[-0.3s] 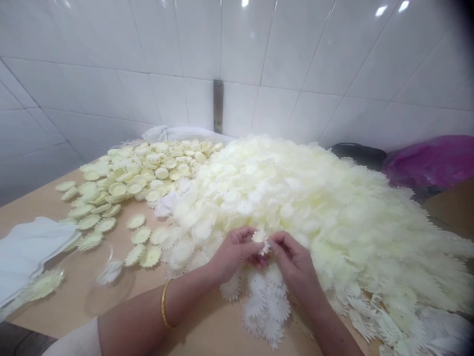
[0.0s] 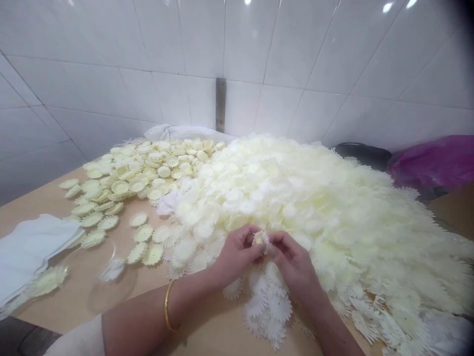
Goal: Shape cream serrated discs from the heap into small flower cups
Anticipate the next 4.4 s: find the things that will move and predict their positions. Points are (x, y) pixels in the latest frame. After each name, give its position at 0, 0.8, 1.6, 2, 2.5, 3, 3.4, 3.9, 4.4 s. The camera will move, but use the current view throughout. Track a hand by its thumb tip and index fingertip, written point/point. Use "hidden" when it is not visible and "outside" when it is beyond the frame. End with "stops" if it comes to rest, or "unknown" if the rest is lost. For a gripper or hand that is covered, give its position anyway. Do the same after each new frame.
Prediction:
small stack of cream serrated discs: (259, 240) (255, 236) (260, 244) (262, 248) (266, 246) (269, 245) (264, 241) (260, 240) (264, 233)
left hand: (268, 246)/(267, 239) (265, 236)/(263, 255) (261, 229)/(266, 252) (265, 232)/(258, 251) (274, 249)/(272, 256) (274, 252)/(270, 255) (268, 252)/(259, 251) (265, 246)/(257, 249) (265, 240)/(257, 246)
right hand: (270, 244)/(266, 245) (328, 228)/(322, 241) (271, 249)/(263, 249) (274, 253)/(267, 260) (275, 246)/(274, 255) (277, 243)/(278, 251) (272, 242)/(276, 255) (269, 244)/(268, 254) (281, 236)/(284, 250)

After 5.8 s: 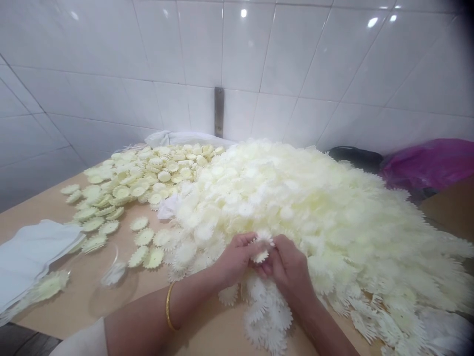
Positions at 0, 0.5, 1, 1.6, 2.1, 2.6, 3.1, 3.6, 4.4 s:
small stack of cream serrated discs: (261, 248) (256, 239) (252, 259) (260, 240) (246, 263) (244, 255) (249, 261) (263, 248) (263, 250)
left hand: (270, 244)/(271, 253) (261, 233)/(261, 244) (264, 234)/(264, 250) (269, 246)/(254, 254) (268, 241)/(251, 252) (258, 228)/(247, 245) (259, 229)/(263, 251) (262, 233)/(264, 243) (261, 235)/(262, 256)
right hand: (274, 247)/(273, 259) (321, 230)/(318, 242) (280, 249)/(265, 242) (270, 245)/(266, 250) (270, 248)/(269, 253) (304, 231)/(301, 227) (288, 241)/(289, 229) (275, 247)/(272, 244) (265, 252)/(259, 251)

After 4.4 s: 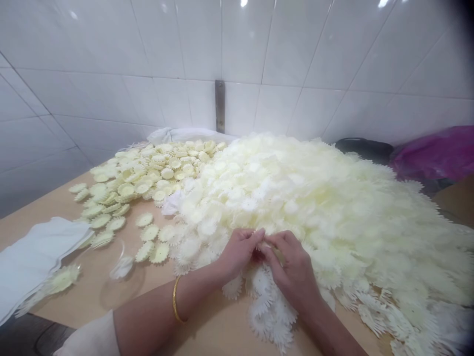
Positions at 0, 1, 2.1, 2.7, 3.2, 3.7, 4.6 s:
small stack of cream serrated discs: (267, 244) (270, 245) (269, 240) (268, 232) stops
left hand: (265, 230)/(265, 250) (275, 239)/(267, 257) (272, 236)/(269, 247) (268, 232)/(264, 242) (266, 230)/(264, 240) (267, 233)/(264, 243) (264, 233)/(270, 232)
right hand: (269, 247)/(262, 245) (277, 248)/(272, 258) (277, 240)/(271, 246) (287, 235)/(286, 243) (296, 229)/(294, 237) (289, 228)/(288, 236) (293, 233)/(294, 243)

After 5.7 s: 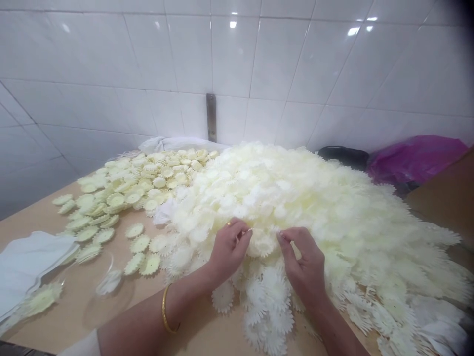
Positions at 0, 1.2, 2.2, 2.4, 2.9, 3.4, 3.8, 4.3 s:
small stack of cream serrated discs: (244, 234) (261, 247) (245, 263) (245, 261) (247, 259) (249, 254) (252, 254) (245, 237)
left hand: (250, 233)/(252, 241) (263, 243)/(256, 249) (263, 244)/(257, 256) (260, 247)/(256, 253) (264, 246)/(256, 252) (254, 232)/(257, 242) (258, 251)/(256, 239) (257, 237)/(256, 233)
right hand: (284, 239)/(279, 240) (281, 245)/(272, 233) (269, 243)/(275, 256) (270, 243)/(271, 256) (269, 246)/(266, 252) (282, 241)/(277, 237) (274, 239)/(273, 242) (282, 235)/(281, 244)

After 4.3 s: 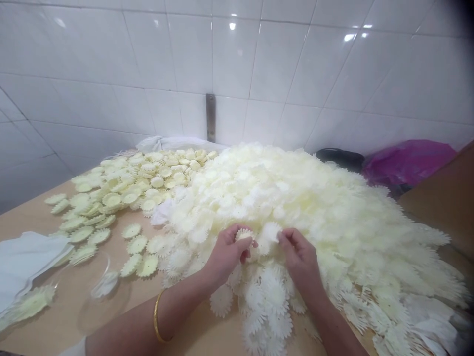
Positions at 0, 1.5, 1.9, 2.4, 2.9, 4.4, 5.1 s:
small stack of cream serrated discs: (244, 237) (247, 250) (245, 250) (259, 249) (255, 248) (260, 245) (255, 243)
left hand: (257, 238)/(255, 234) (258, 239)/(252, 244) (254, 233)/(249, 243) (265, 254)/(261, 247) (262, 240)/(261, 255) (261, 243)/(260, 248) (257, 242)/(248, 246)
right hand: (281, 235)/(280, 244) (275, 243)/(274, 246) (277, 241)/(273, 244) (272, 248)/(264, 238) (263, 251)/(259, 250) (267, 242)/(271, 253) (264, 245)/(264, 246)

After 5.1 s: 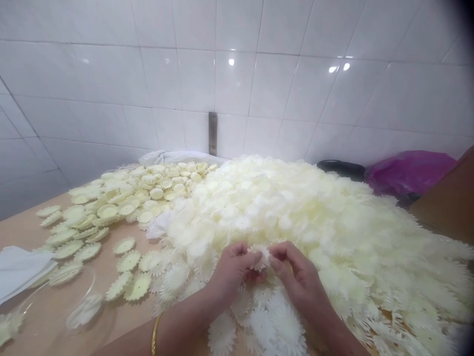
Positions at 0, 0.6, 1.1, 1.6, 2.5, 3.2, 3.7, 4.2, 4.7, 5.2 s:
small stack of cream serrated discs: (261, 257) (261, 258) (253, 253) (245, 252) (257, 260) (258, 258) (245, 251) (247, 245) (251, 244) (252, 245)
left hand: (264, 256)/(253, 260) (269, 261)/(260, 268) (258, 248)/(253, 250) (252, 234)/(255, 245) (260, 256)/(257, 254) (262, 258)/(258, 254) (254, 241)/(253, 246) (247, 233)/(253, 239) (256, 242)/(253, 241) (252, 244)/(250, 250)
right hand: (272, 259)/(272, 261) (280, 250)/(284, 267) (287, 234)/(288, 246) (261, 242)/(264, 255) unknown

